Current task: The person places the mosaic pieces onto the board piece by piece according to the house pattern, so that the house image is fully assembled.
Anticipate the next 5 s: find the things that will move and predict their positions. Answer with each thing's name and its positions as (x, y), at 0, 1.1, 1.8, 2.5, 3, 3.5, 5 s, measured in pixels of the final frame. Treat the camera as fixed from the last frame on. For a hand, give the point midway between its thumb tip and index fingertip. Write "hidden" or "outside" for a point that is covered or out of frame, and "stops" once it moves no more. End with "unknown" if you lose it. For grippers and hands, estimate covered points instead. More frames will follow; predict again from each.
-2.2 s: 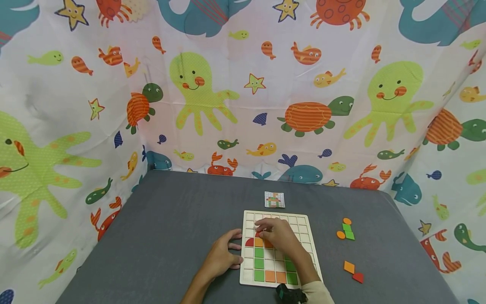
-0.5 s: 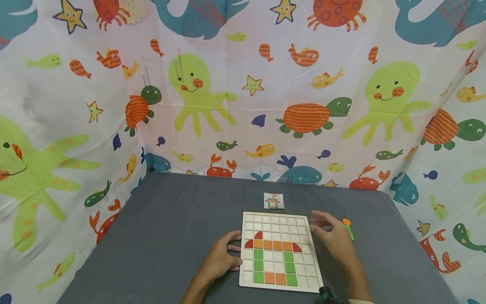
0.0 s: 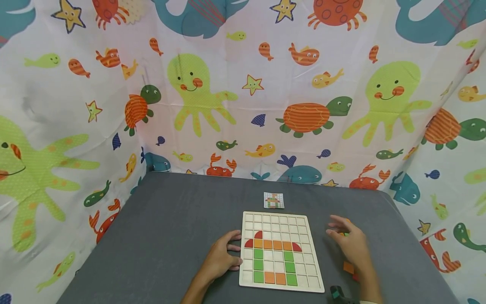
green square tile: hidden (349, 239) (349, 235) (310, 225) (287, 229) (276, 233) (267, 235)
right hand: (328, 221) (351, 232) (351, 230) (314, 220) (290, 223) (278, 227) (270, 229)

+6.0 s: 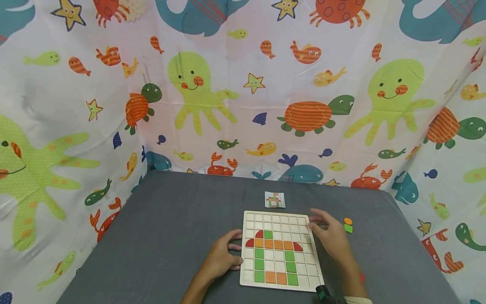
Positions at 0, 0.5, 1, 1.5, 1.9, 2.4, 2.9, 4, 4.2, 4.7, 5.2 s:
green square tile: (349, 228) (349, 228) (349, 228) (348, 230) (348, 231) (347, 233) (347, 232) (297, 228) (290, 229) (281, 233) (278, 235)
right hand: (310, 215) (332, 218) (345, 224) (351, 227) (351, 229) (349, 230) (351, 227) (301, 221) (294, 222) (284, 226) (281, 228)

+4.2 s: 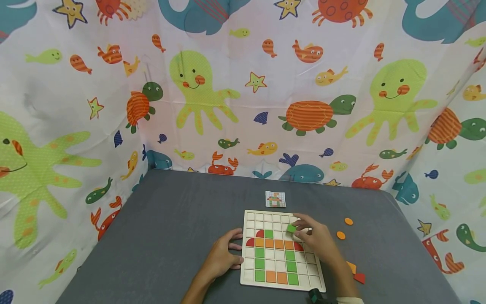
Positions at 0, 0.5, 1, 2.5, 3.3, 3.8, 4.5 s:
green square tile: (291, 229) (282, 233) (279, 235) stops
right hand: (294, 222) (284, 225) (281, 228) (304, 228) (336, 245) (352, 262) (356, 269)

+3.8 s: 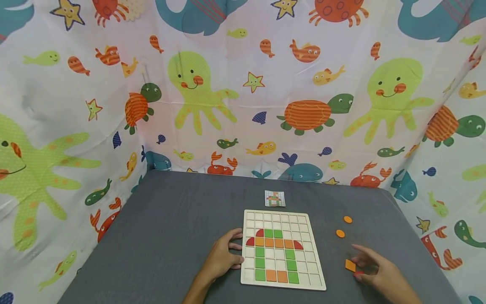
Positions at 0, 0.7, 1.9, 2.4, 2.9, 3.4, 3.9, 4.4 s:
red quarter-circle tile: (358, 274) (362, 275) (350, 262) (332, 244) (317, 236) (300, 232) (291, 232) (287, 234)
right hand: (351, 260) (356, 267) (349, 252) (332, 236) (316, 228) (301, 223) (291, 224) (287, 225)

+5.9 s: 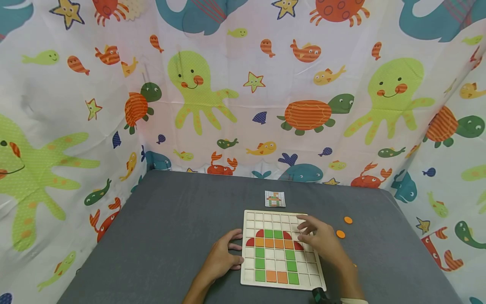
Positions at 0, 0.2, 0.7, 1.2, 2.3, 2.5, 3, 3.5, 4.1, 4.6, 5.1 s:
orange square tile: (355, 266) (355, 266) (355, 266) (355, 266) (351, 265) (351, 265) (350, 263) (349, 261) (343, 255) (324, 240) (303, 232)
right hand: (298, 225) (305, 227) (323, 230) (335, 236) (347, 255) (348, 256) (349, 256) (349, 253) (344, 247) (326, 233) (306, 224)

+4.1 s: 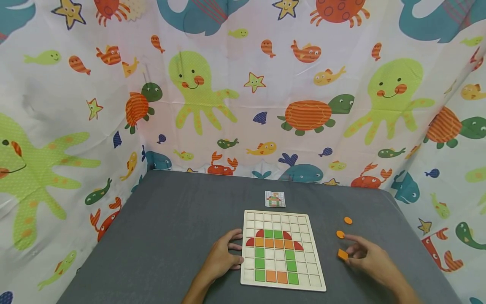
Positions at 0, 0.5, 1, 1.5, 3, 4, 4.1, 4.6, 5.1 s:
orange square tile: (342, 255) (324, 240) (302, 233) (289, 228) (278, 225) stops
right hand: (344, 247) (326, 233) (306, 224) (292, 220) (280, 217) (286, 216) (289, 216) (300, 215) (308, 217)

